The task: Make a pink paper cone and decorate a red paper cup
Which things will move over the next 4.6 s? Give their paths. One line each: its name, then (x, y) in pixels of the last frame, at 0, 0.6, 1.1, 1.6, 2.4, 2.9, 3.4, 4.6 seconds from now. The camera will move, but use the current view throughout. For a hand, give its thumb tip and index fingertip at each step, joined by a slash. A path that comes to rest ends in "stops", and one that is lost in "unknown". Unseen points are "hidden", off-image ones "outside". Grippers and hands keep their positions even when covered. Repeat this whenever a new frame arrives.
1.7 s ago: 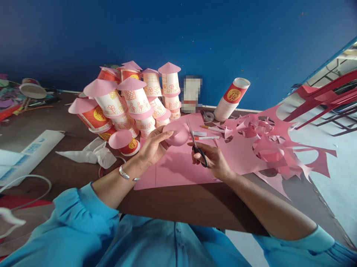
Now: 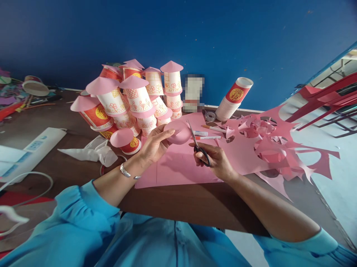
left hand: (176, 130)/(175, 130) (175, 128)/(174, 128) (174, 127)/(173, 125) (173, 126)/(171, 126) (174, 128)/(170, 129) (172, 126)/(168, 129) (171, 125)/(167, 128) (172, 127)/(165, 129)

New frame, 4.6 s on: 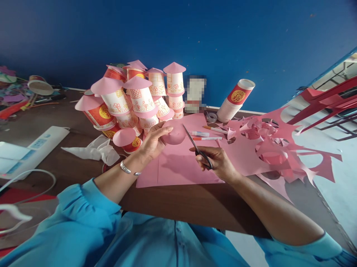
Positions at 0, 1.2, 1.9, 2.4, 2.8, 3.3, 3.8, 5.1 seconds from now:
pink paper cone: (175, 132) (173, 130) (176, 131) (180, 135) (187, 149) (189, 149) (191, 150) (188, 146)
black-handled scissors: (198, 151) (197, 150) (203, 149) (207, 149) (216, 146) stops
left hand: (174, 127)/(167, 129) (170, 124)/(168, 125) (174, 124)/(172, 126) (178, 128)/(175, 131) unknown
right hand: (193, 156)/(187, 152) (202, 153)/(200, 146) (208, 153)/(203, 141) (204, 148)/(201, 144) (190, 152)/(194, 159) (194, 150)/(197, 155) (195, 152)/(194, 155) (198, 145)/(197, 153)

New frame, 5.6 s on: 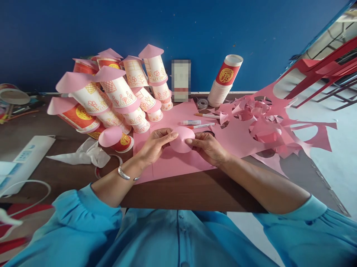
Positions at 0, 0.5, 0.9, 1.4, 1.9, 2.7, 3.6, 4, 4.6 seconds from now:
pink paper cone: (182, 139) (182, 139) (183, 136) (164, 137) (155, 148) stops
right hand: (185, 139)/(183, 142) (185, 141)/(183, 141) (189, 134)/(188, 138) (186, 136)/(186, 142) (183, 148)/(178, 148) (173, 134)/(172, 132) (253, 137)/(249, 144) (258, 133)/(254, 138) (246, 120)/(240, 122)

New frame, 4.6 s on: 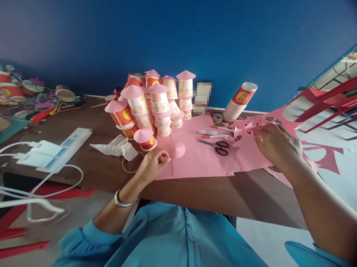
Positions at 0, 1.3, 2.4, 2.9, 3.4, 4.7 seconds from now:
pink paper cone: (177, 150) (176, 150) (175, 153) (171, 143) (169, 142) hidden
left hand: (167, 157)/(167, 160) (166, 157)/(166, 157) (172, 161)/(177, 151) (170, 149)/(177, 149) (185, 157)/(191, 152) (212, 137)/(218, 125)
right hand: (260, 135)/(253, 137) (177, 157)/(173, 138) (181, 148)/(179, 131) (187, 143)/(184, 129) (189, 140)/(187, 141) (231, 107)/(250, 92)

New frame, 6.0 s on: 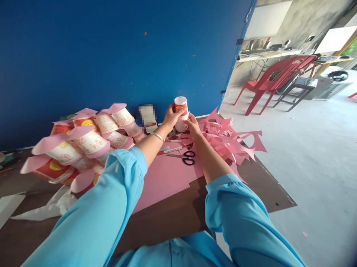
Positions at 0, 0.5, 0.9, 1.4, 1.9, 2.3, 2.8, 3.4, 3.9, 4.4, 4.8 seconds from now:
red paper cup: (181, 108) (170, 114) (155, 167) (148, 170) (142, 165) (143, 165) (146, 165) (146, 168) (143, 172) stops
white marker with orange end: (173, 150) (173, 150) (173, 150) (173, 150) (173, 150) (173, 150) (169, 150) (158, 146) (147, 161) (145, 162) (180, 133)
orange marker cap: (162, 155) (162, 155) (162, 155) (162, 155) (162, 155) (162, 155) (162, 151) (150, 140) (134, 166) (135, 169) (132, 161)
left hand: (186, 108)/(180, 104) (178, 115)/(171, 102) (156, 169)/(159, 157) (152, 173)/(154, 161) (141, 166)/(144, 159) (143, 164)/(147, 159) (147, 166)/(147, 153) (149, 170)/(148, 153) (145, 171)/(143, 154) (142, 168)/(146, 165) (131, 161)/(137, 162)
right hand: (182, 118)/(183, 111) (183, 120)/(185, 113) (192, 120)/(194, 111) (173, 124)/(170, 122) (174, 145)/(174, 148) (179, 143)/(177, 144) (176, 148)/(175, 149) (163, 146)/(169, 151) (154, 157)/(158, 156) (153, 154)/(155, 158) (183, 127)/(185, 129)

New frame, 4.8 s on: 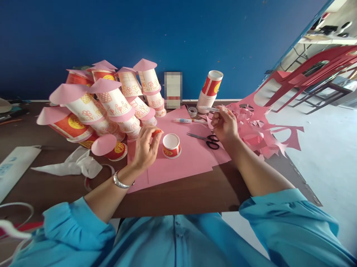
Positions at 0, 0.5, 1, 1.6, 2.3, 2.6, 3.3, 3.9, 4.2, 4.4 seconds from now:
red paper cup: (171, 145) (174, 150) (177, 151) (170, 140) (168, 135) (166, 134) (166, 135) (167, 138) stops
white marker with orange end: (215, 111) (200, 119) (198, 120) (202, 118) (190, 128) (190, 133) (179, 150) (182, 157) (183, 153) (181, 151)
left hand: (158, 132)/(161, 134) (166, 146)/(173, 141) (166, 153)/(175, 137) (168, 144)/(174, 134) (168, 141)/(171, 130) (166, 140)/(169, 127) (165, 136)/(170, 128) (167, 138)/(172, 130) (164, 136)/(170, 134) (167, 137)/(174, 133)
right hand: (219, 104)/(217, 108) (202, 118)/(201, 119) (206, 114)/(203, 118) (201, 118)/(202, 121) (190, 131)/(184, 124) (189, 134)/(186, 138) (182, 158)/(174, 145) (180, 158)/(177, 158) (180, 155)/(178, 151) (180, 153)/(177, 149)

